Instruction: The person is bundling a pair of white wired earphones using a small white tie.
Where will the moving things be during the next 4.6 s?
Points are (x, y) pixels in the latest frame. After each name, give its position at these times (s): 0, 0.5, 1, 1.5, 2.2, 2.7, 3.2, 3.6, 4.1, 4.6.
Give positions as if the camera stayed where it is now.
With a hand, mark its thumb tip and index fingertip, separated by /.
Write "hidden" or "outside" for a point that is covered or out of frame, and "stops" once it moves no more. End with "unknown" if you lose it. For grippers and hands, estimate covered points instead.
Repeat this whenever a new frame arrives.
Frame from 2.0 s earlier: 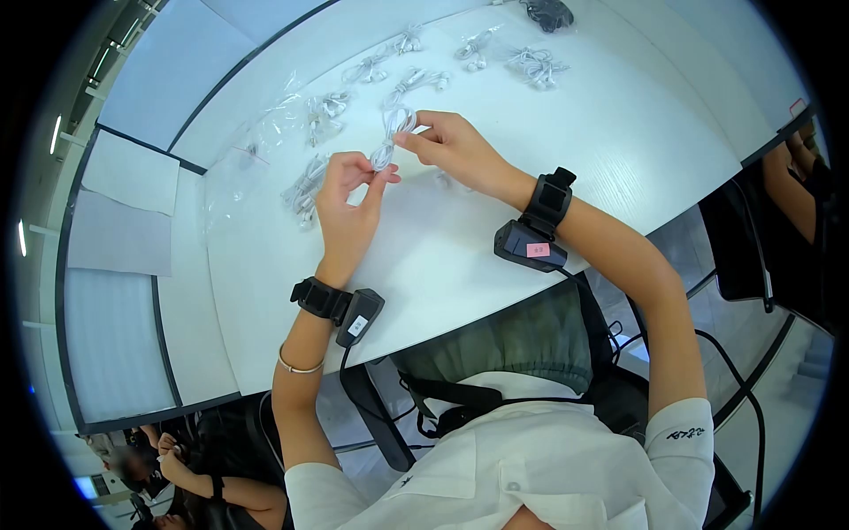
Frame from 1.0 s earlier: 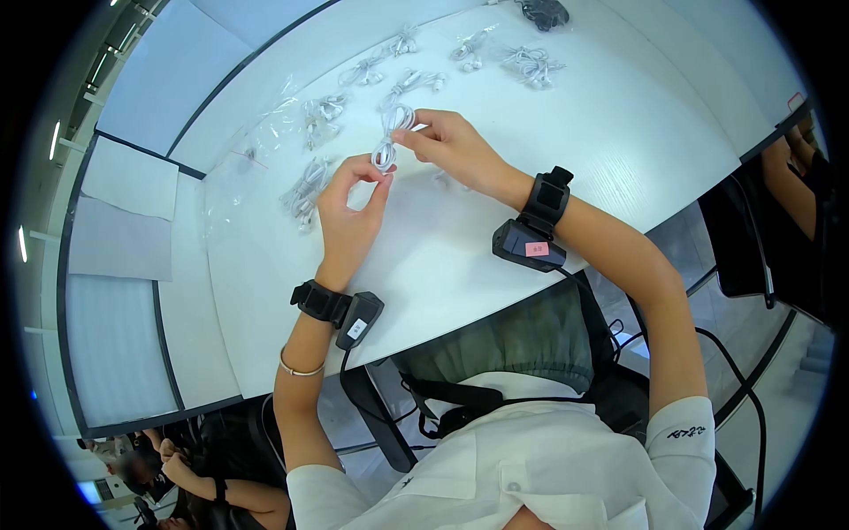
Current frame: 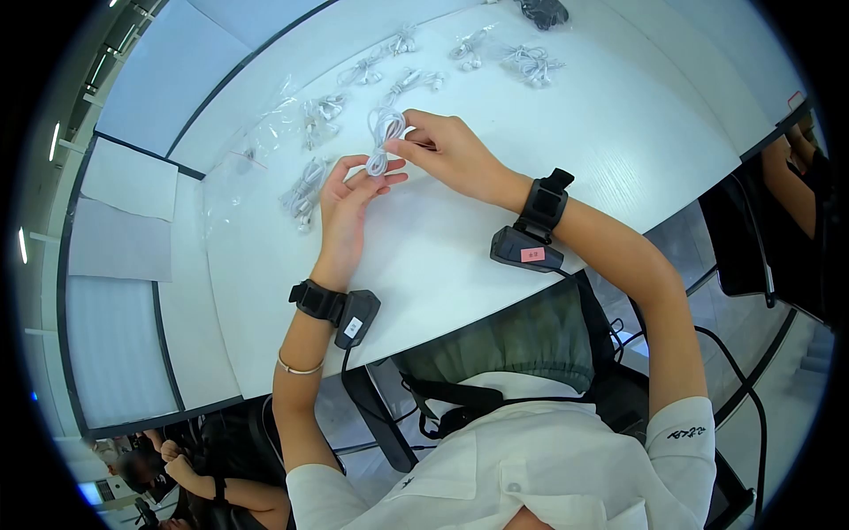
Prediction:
white wired earphones: (383, 142) (385, 138) (385, 145) (382, 159) (367, 159) (380, 172) (375, 164) (366, 159) (371, 161) (387, 160)
left hand: (379, 174)/(377, 160) (376, 174)/(376, 148) (370, 164)/(396, 168) (375, 168)/(394, 177) (360, 168)/(368, 188) (375, 181)/(375, 195) (366, 176)/(364, 195) (364, 170)/(368, 187) (360, 165)/(376, 186) (380, 180)/(383, 186)
right hand: (390, 144)/(420, 149) (394, 139)/(403, 146) (389, 149)/(409, 155) (388, 164)/(404, 163) (393, 163)/(402, 165) (388, 178)/(381, 141) (391, 163)/(397, 138) (392, 171)/(403, 170) (391, 173)/(403, 177) (380, 177)/(375, 155)

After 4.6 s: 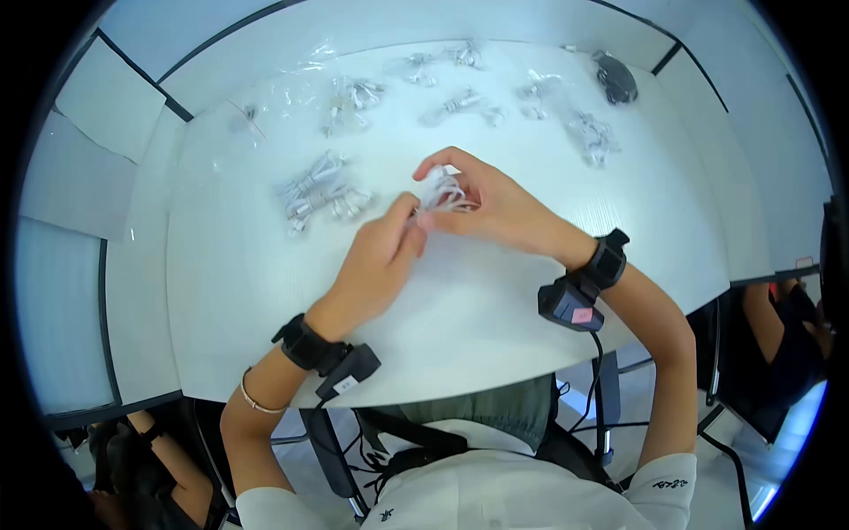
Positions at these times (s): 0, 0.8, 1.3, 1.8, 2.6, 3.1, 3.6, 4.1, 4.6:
white wired earphones: (438, 200) (442, 210) (434, 216) (434, 202) (406, 204) (406, 210) (373, 196) (404, 217) (400, 214)
left hand: (421, 220)/(419, 224) (394, 226)/(395, 208) (387, 220)/(383, 208) (391, 212)/(389, 190) (387, 207)/(373, 181) (392, 215)/(388, 194) (356, 191)/(352, 170) (387, 215)/(387, 186) (381, 204)/(385, 203)
right hand: (428, 222)/(424, 188) (441, 214)/(445, 199) (443, 234)/(441, 206) (442, 225)/(442, 196) (437, 233)/(431, 174) (459, 196)/(445, 181) (444, 247)/(433, 246) (512, 100)/(502, 117) (532, 84)/(524, 103)

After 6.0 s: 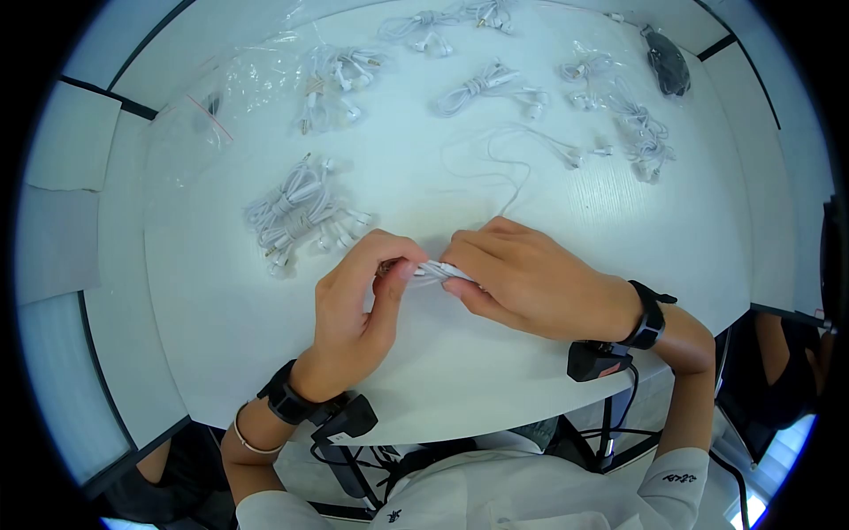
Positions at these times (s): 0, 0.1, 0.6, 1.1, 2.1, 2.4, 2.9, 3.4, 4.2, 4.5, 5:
white wired earphones: (432, 272) (432, 271) (441, 285) (448, 278) (457, 285) (403, 240) (410, 235) (458, 261) (467, 308) (459, 300) (455, 280)
left hand: (403, 262)/(415, 254) (405, 262)/(415, 252) (430, 279)/(434, 280) (428, 270)/(421, 294) (436, 278)/(416, 315) (369, 226)/(376, 283) (380, 229)/(389, 282) (437, 265)/(433, 276) (440, 291)/(427, 325) (425, 276)/(425, 329) (440, 299)/(441, 313)
right hand: (455, 292)/(462, 274) (455, 291)/(462, 274) (473, 290)/(465, 276) (471, 281)/(454, 258) (491, 215)/(489, 211) (481, 243)/(476, 230) (478, 265)/(463, 247) (481, 304)/(480, 295) (467, 288)/(467, 278) (463, 276)/(454, 272) (465, 279)/(457, 268)

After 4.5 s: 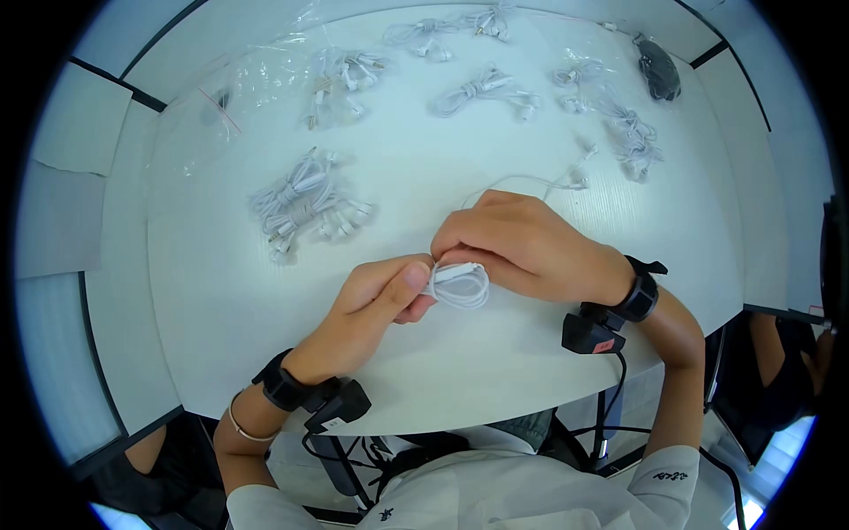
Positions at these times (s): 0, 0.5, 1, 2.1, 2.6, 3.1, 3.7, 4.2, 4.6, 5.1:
white wired earphones: (451, 284) (448, 265) (455, 264) (435, 240) (453, 255) (461, 271) (455, 244) (433, 266) (432, 252) (432, 253)
left hand: (419, 257)/(419, 312) (433, 280)/(434, 297) (434, 269)/(422, 302) (411, 245)/(412, 282) (431, 264)/(450, 256) (440, 282)/(472, 262) (423, 263)/(418, 229) (426, 263)/(416, 253) (420, 251)/(412, 251) (420, 244)/(434, 231)
right hand: (456, 262)/(447, 257) (457, 266)/(450, 256) (466, 233)/(460, 234) (467, 239)/(459, 143) (458, 290)/(413, 212) (450, 296)/(447, 268) (454, 265)/(439, 236) (473, 273)/(449, 245) (467, 261)/(456, 233) (476, 253)/(469, 237)

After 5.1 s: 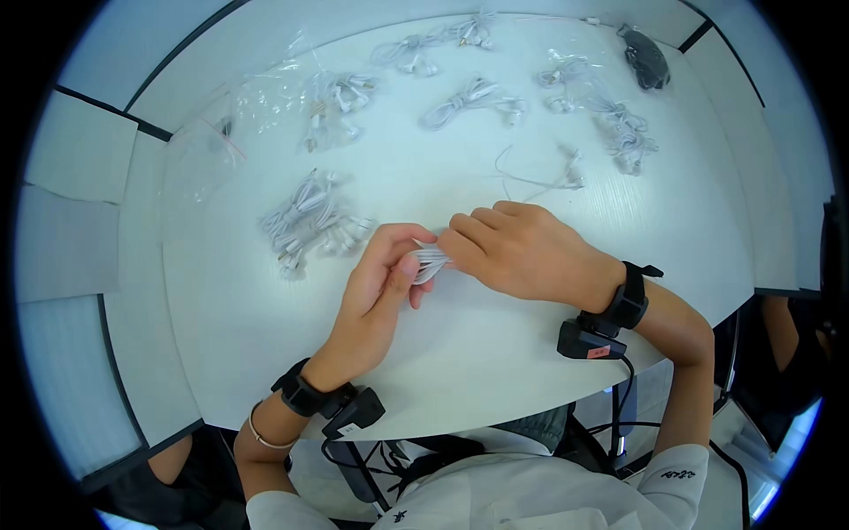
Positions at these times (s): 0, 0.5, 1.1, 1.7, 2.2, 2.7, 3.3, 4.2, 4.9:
white wired earphones: (428, 261) (426, 271) (414, 249) (423, 245) (419, 246) (420, 245) (419, 243) (395, 243) (387, 233)
left hand: (415, 253)/(429, 240) (422, 250)/(433, 267) (398, 235)/(393, 250) (398, 238)/(388, 252) (392, 235)/(387, 249) (393, 234)/(388, 249) (391, 229)/(384, 245) (378, 230)/(371, 244) (357, 220)/(362, 239)
right hand: (472, 259)/(464, 244) (475, 256)/(473, 253) (443, 281)/(417, 224) outside outside outside (484, 378)/(481, 338) (456, 247)/(469, 248) (454, 263)/(458, 259)

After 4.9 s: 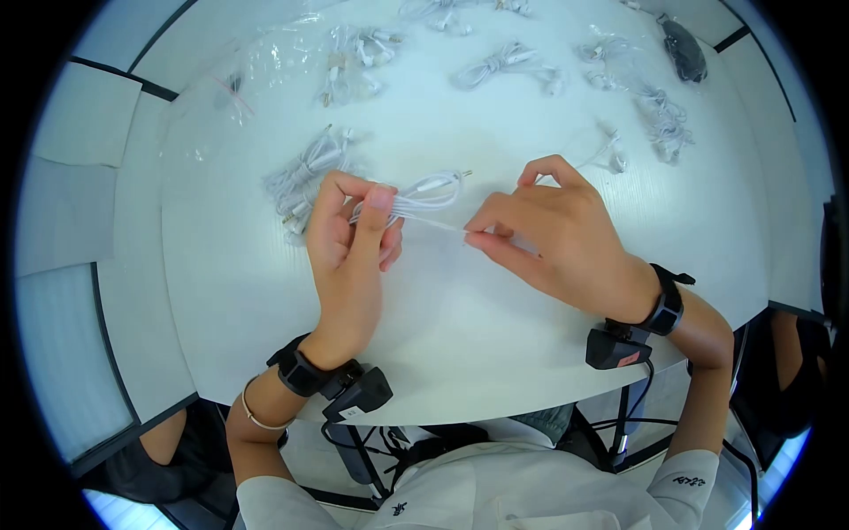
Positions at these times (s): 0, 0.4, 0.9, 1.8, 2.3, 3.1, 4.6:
white wired earphones: (413, 199) (421, 200) (410, 198) (412, 202) (411, 201) (356, 171) (335, 138)
left hand: (379, 181)/(382, 204) (380, 181)/(388, 204) (388, 189)/(380, 205) (392, 193)/(385, 207) (388, 191)/(382, 206) (331, 159)/(331, 181) (308, 136)/(314, 164)
right hand: (484, 239)/(490, 235) (496, 205)/(504, 202) (474, 260)/(474, 259) (480, 236)/(478, 253) (480, 234)/(474, 223) (526, 183)/(528, 183) (530, 168)/(536, 170)

